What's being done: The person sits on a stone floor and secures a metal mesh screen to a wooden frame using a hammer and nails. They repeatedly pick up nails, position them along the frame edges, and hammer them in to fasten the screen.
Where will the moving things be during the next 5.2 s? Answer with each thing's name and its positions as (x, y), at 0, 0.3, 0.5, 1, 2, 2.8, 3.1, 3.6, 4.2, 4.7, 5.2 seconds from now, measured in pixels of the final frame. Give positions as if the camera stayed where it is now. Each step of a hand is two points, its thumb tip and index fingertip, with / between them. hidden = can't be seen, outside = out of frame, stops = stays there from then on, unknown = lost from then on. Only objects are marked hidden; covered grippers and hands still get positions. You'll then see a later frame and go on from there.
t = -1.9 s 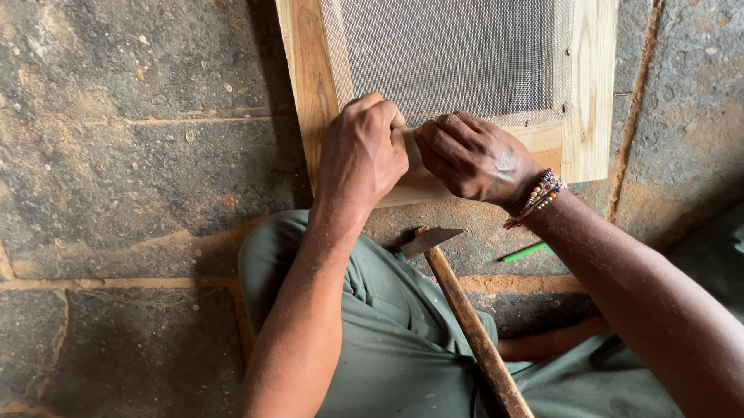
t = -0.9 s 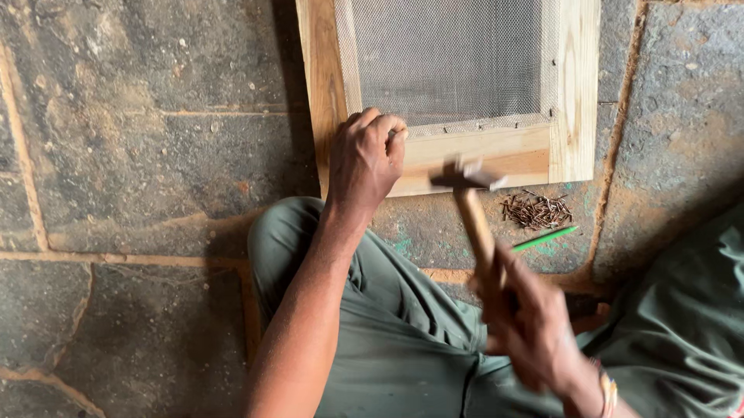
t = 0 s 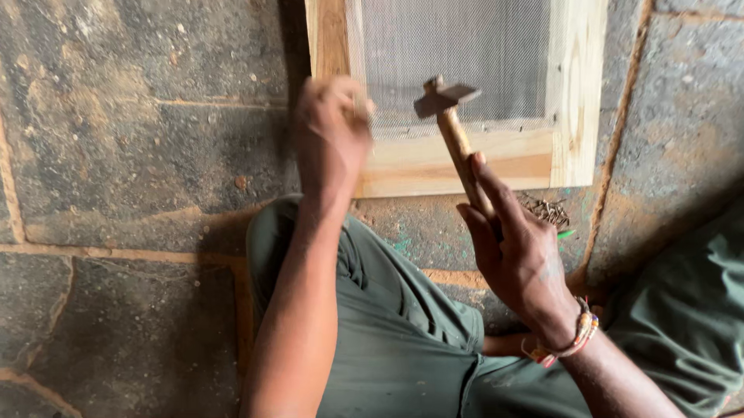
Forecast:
wooden frame with metal mesh screen: (456, 79) (456, 79) (456, 79) (456, 79) (456, 79) (457, 37) (492, 51) (493, 73) (505, 66) (524, 32) (524, 32)
hammer with wooden handle: (467, 168) (461, 169) (457, 179) (452, 186) (459, 161) (473, 286) (478, 316) (477, 299) stops
small metal nail: hidden hidden hidden hidden hidden hidden hidden hidden (580, 186) (517, 192) (439, 121)
left hand: (370, 106)/(360, 100) (372, 106)/(356, 103) (373, 107)/(359, 103) (382, 104)/(366, 108) (380, 101)/(371, 103) (373, 63)/(312, 61) (389, 81)/(349, 98) (363, 68)/(328, 72) (377, 59)/(340, 54) (503, 196)/(512, 177) (436, 121)/(442, 105)
right hand: (463, 210)/(479, 156) (468, 212)/(475, 157) (470, 223)/(471, 166) (474, 219)/(481, 167) (500, 199)/(510, 144) (469, 280)/(473, 237) (466, 288)/(467, 263) (580, 207)/(588, 196) (574, 190)/(579, 186) (530, 204)/(524, 194) (447, 192)/(462, 161)

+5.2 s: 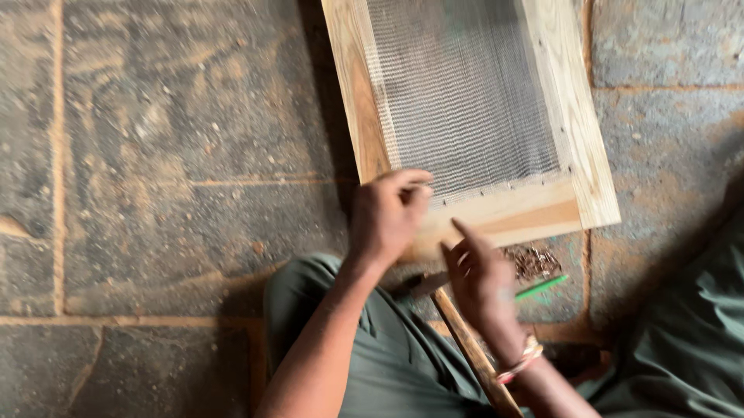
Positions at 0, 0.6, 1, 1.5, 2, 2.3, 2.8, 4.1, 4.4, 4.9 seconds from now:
small metal nail: (428, 188) (404, 184) (413, 195) (411, 194) (415, 201) (415, 203) (415, 204) (402, 196) (403, 201) (403, 204)
left hand: (425, 189)/(429, 175) (407, 178)/(406, 175) (404, 191)/(411, 191) (411, 191)/(409, 190) (411, 194)/(409, 200) (412, 194)/(410, 201) (411, 200)/(410, 204) (400, 193)/(401, 193) (401, 197)/(398, 194) (401, 202)/(400, 199)
right hand: (444, 249)/(455, 220) (436, 220)/(431, 196) (434, 210)/(423, 195) (420, 227)/(429, 203) (435, 237)/(421, 222) (434, 238)/(421, 222) (434, 236)/(421, 224) (438, 262)/(438, 240) (413, 223)/(406, 212) (417, 234)/(410, 219)

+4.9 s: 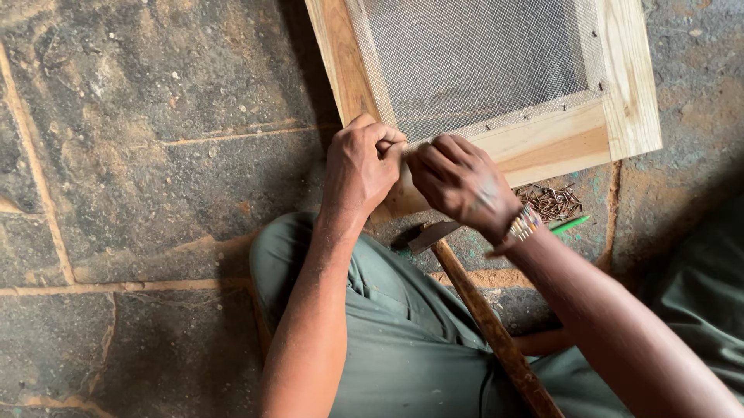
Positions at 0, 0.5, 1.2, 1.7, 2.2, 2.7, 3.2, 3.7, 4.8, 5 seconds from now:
hammer with wooden handle: (481, 313) (486, 300) (482, 183) (462, 173) (451, 173) (469, 160) (468, 129) (470, 150) (513, 210) (511, 215)
left hand: (401, 143)/(400, 140) (405, 140)/(400, 138) (402, 139)/(401, 142) (403, 144)/(404, 141) (399, 142)/(406, 141) (374, 102)/(372, 98) (376, 51)/(311, 34) (384, 47)/(317, 32) (399, 118)/(383, 106) (396, 125)/(391, 113)
right hand: (421, 178)/(412, 162) (467, 310)/(478, 284) (492, 203)/(497, 157) (491, 191)/(478, 150) (493, 189)/(473, 150) (509, 184)/(497, 139) (521, 171)/(504, 126) (524, 188)/(506, 147) (530, 246)/(533, 194) (520, 250)/(523, 200)

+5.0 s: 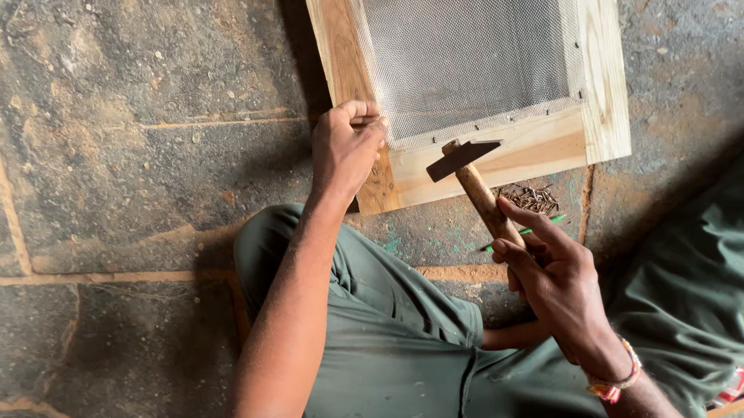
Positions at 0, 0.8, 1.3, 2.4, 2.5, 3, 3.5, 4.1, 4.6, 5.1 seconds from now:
hammer with wooden handle: (494, 215) (487, 216) (483, 192) (472, 122) (471, 121) (472, 127) (471, 110) (480, 127) (478, 159) (483, 182)
left hand: (382, 123)/(378, 111) (387, 134)/(371, 116) (385, 143)/(373, 120) (380, 138)/(380, 135) (378, 132)/(380, 136) (382, 124)/(374, 142) (386, 126)/(385, 135) (386, 128)/(386, 136) (391, 122)/(385, 132) (396, 121)/(384, 136)
right hand: (498, 249)/(502, 201) (490, 247)/(494, 201) (486, 222)/(492, 176) (497, 132)/(478, 106) (503, 134)/(488, 108) (524, 141)/(481, 111) (521, 123)/(491, 94) (524, 147)/(494, 113) (509, 187)/(491, 148) (498, 204)/(481, 173)

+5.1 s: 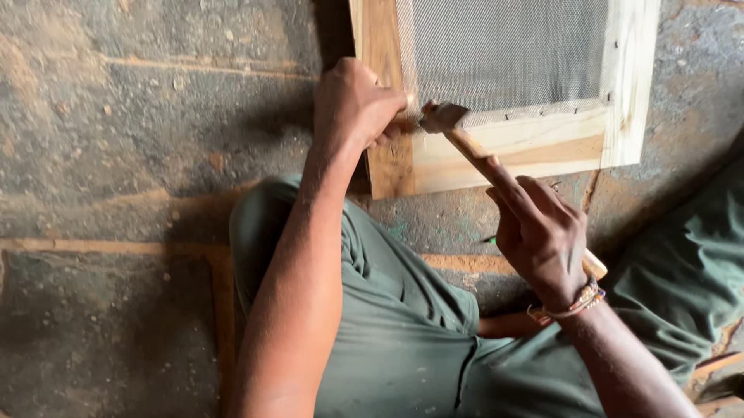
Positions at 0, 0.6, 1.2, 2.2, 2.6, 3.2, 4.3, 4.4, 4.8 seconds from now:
wooden frame with metal mesh screen: (505, 75) (505, 75) (505, 75) outside outside outside (551, 5) (550, 11) outside
hammer with wooden handle: (491, 170) (499, 174) (469, 261) (424, 223) stops
left hand: (401, 93)/(385, 108) (396, 94)/(386, 109) (450, 58)/(427, 39) (379, 13)/outside outside/(333, 1) (402, 12)/(399, 19) outside outside outside
right hand: (498, 194)/(491, 160) (496, 187)/(500, 162) (466, 277)/(462, 239) (528, 132)/(568, 122) (581, 125)/(596, 115) (529, 130)/(518, 118) (515, 333)/(533, 303) (517, 334)/(534, 304) (583, 290)/(595, 255)

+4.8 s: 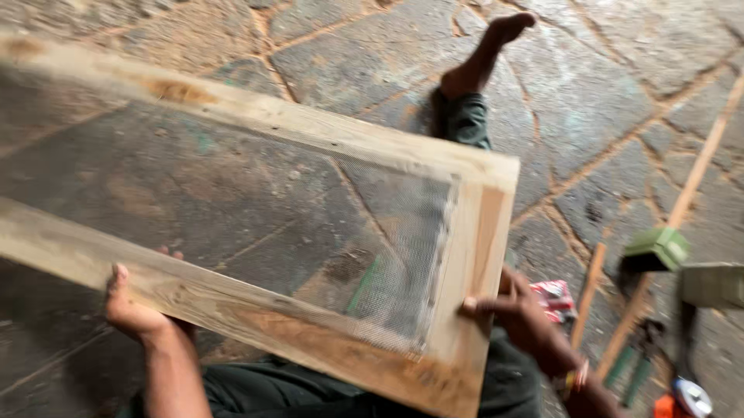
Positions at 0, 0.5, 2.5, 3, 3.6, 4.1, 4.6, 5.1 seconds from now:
wooden frame with metal mesh screen: (221, 203) (121, 227) (198, 176) (172, 193) (215, 179) (161, 227) (103, 268) (103, 268)
left hand: (117, 271)/(132, 252) (127, 313)/(126, 296) outside outside outside (187, 289)/(129, 274) (249, 276)/(226, 256) (253, 279)/(243, 266)
right hand: (472, 302)/(466, 270) (395, 141)/(391, 130) unknown

